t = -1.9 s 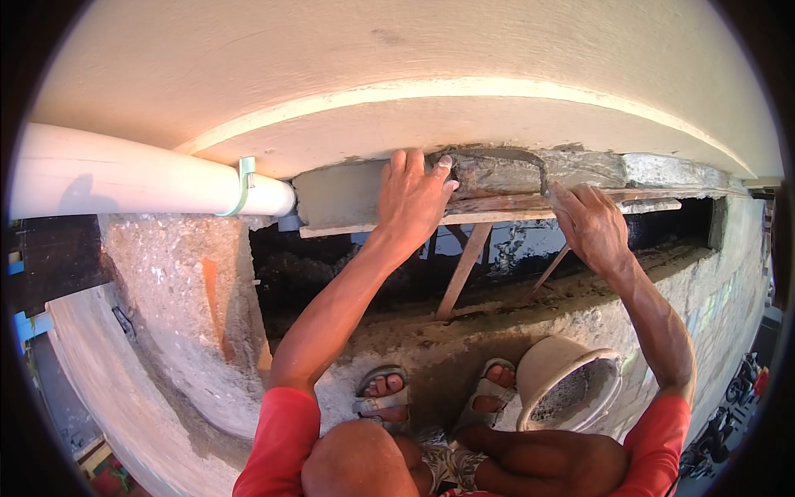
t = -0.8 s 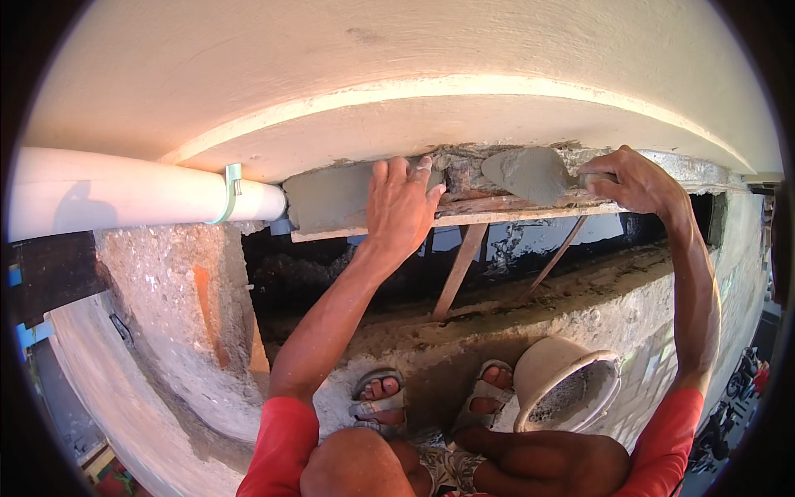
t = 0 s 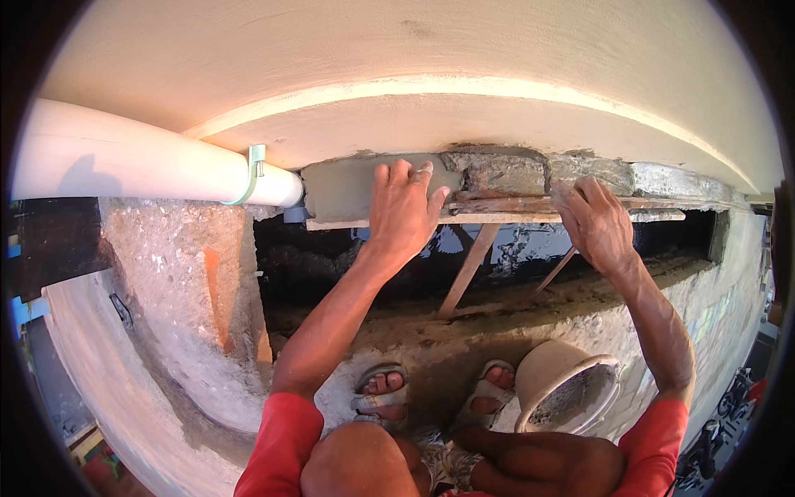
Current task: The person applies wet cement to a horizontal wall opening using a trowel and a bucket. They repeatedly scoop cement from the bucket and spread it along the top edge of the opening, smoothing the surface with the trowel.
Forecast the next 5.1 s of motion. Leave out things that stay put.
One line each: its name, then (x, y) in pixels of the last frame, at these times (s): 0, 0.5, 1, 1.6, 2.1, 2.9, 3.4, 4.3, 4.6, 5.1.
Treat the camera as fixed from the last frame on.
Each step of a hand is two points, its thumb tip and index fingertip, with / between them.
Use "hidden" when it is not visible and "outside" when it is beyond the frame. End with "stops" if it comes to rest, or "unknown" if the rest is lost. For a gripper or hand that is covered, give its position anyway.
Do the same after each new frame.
pointed trowel with wooden handle: (532, 171) (458, 296) (378, 210) (402, 194) (399, 207) (404, 198) (326, 222) (404, 204) (399, 208) (394, 211)
left hand: (439, 193)/(424, 167) (380, 236)/(374, 211) (270, 262)/(264, 225) (261, 282)/(250, 248) (271, 287)/(259, 250) (269, 288)/(259, 253) (273, 290)/(264, 255) (270, 295)/(259, 259) stops
right hand: (567, 210)/(559, 184) (461, 345)/(463, 346) (346, 220)/(341, 223) (377, 186)/(367, 185) (375, 206)/(366, 207) (376, 200)/(371, 199) (301, 241)/(300, 244) (372, 207)/(366, 207) (368, 215)/(361, 213) (363, 219)/(354, 220)

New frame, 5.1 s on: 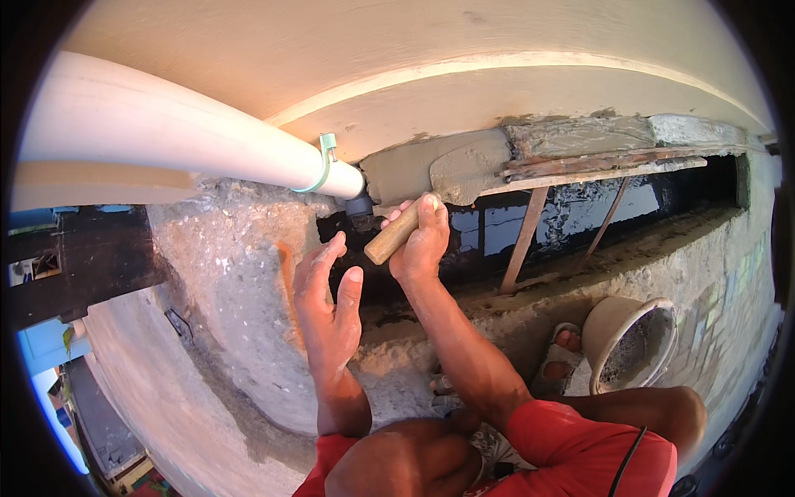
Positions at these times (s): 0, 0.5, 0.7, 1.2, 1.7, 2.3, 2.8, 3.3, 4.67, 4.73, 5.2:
pointed trowel with wooden handle: (455, 186) (387, 260) (420, 208) (503, 194) (609, 142) (595, 140) (599, 152) (603, 187) (640, 352) (645, 347) (617, 363)
left hand: (356, 269)/(340, 239) (364, 271)/(347, 241) (358, 278)/(341, 247) (394, 256)/(380, 224) (497, 155)/(511, 129) (488, 160)/(501, 132) (482, 160)/(494, 133) (479, 154)/(496, 133) (619, 336)/(617, 294) (623, 339)/(622, 296) (621, 330)/(628, 298)
right hand: (428, 196)/(419, 200) (376, 284)/(374, 284) (402, 241)/(397, 245) (532, 246)/(534, 227) (643, 175)/(638, 151) (624, 144)/(618, 134) (634, 166)/(631, 160) (636, 210)/(634, 207) (648, 384)/(649, 369) (654, 380)/(656, 369) (623, 386)/(623, 380)

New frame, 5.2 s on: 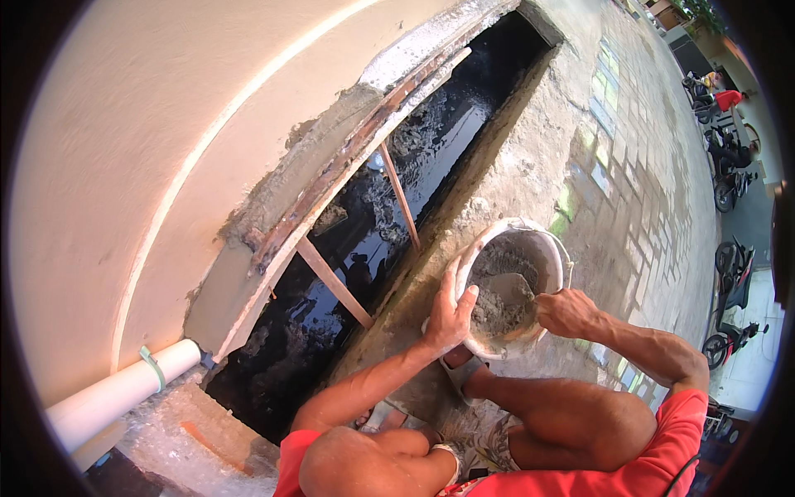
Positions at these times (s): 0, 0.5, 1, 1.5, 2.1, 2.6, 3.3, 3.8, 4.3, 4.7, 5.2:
pointed trowel with wooden handle: (519, 297) (509, 312) (529, 311) (515, 272) (325, 176) (349, 143) (346, 134) (321, 151) (319, 154) (348, 121) (350, 116)
left hand: (474, 287)/(460, 253) (472, 284)/(457, 254) (455, 273)/(454, 245) (369, 264)/(383, 239) (257, 236)/(250, 219) (277, 220)/(264, 196) (291, 219)/(280, 197) (268, 249)/(252, 233) (278, 249)/(260, 232) (285, 253)/(267, 235) (286, 259)/(268, 240)
right hand: (543, 310)/(541, 303) (538, 329)/(532, 316) (563, 323)/(555, 316) (567, 283)/(554, 267) (341, 149)/(354, 149) (366, 115)/(384, 113) (374, 118)/(374, 111) (356, 147)/(340, 138) (360, 156)/(344, 144) (384, 122)/(371, 115) (390, 120)/(373, 108)

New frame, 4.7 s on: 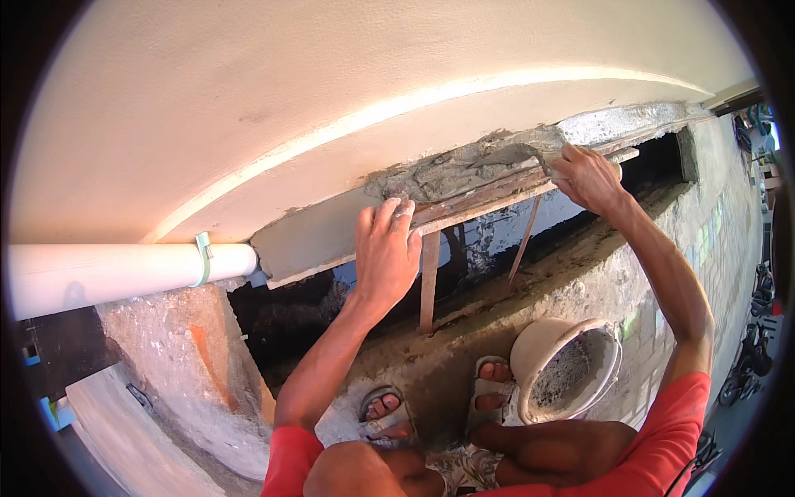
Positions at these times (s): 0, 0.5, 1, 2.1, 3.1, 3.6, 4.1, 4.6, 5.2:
pointed trowel with wooden handle: (528, 153) (532, 150) (614, 189) (572, 370) hidden hidden hidden hidden hidden
left hand: (413, 234)/(405, 206) (412, 241)/(405, 212) (412, 260)/(416, 241) outside (735, 321)/(730, 318) (753, 280)/(750, 276) (755, 238)/(754, 237) (761, 222)/(759, 221) (762, 189)/(761, 188)
right hand: (559, 177)/(553, 164) (564, 179)/(558, 160) (636, 250)/(636, 220) outside (693, 472)/(694, 468) (736, 374)/(737, 372) (749, 334)/(749, 332) (760, 285)/(760, 283) (761, 258)/(761, 256)

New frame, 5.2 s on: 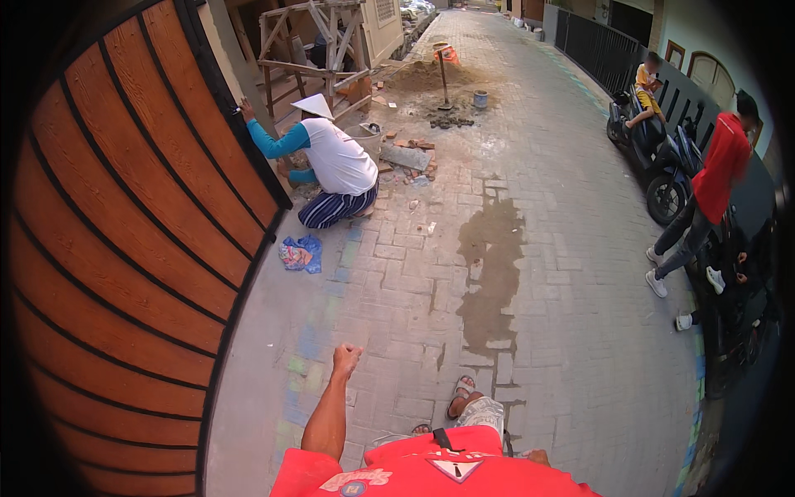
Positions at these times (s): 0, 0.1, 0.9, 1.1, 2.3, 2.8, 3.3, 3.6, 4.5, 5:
small rectangular plastering float: hidden hidden hidden hidden hidden hidden hidden hidden (360, 138) (424, 116)
left hand: (362, 353)/(357, 357) (375, 287)/(371, 295) (432, 202)/(433, 206) (433, 142)/(431, 146) (401, 115)/(402, 122) (411, 153)/(413, 160) (405, 156)/(408, 162) (404, 153)/(407, 159) (390, 154)/(390, 160) (412, 160)/(412, 169)
right hand: (526, 458)/(522, 453) (530, 434)/(526, 430) (553, 215)/(550, 218) (548, 195)/(546, 198) (421, 108)/(422, 109) (357, 147)/(356, 149) (356, 161)/(357, 163) (357, 165)/(357, 167) (366, 135)/(367, 135) (423, 112)/(424, 113)

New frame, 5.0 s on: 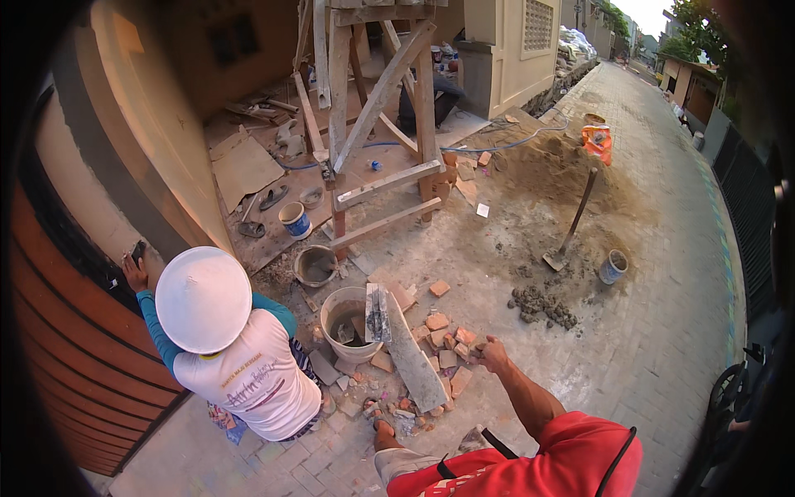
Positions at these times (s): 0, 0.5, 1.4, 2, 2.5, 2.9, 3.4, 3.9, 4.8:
small rectangular plastering float: (477, 352) (528, 400) outside outside hidden hidden hidden hidden hidden
left hand: (367, 462)/(366, 462) outside unknown
right hand: (477, 346)/(485, 336) (528, 398)/(524, 396) outside outside unknown

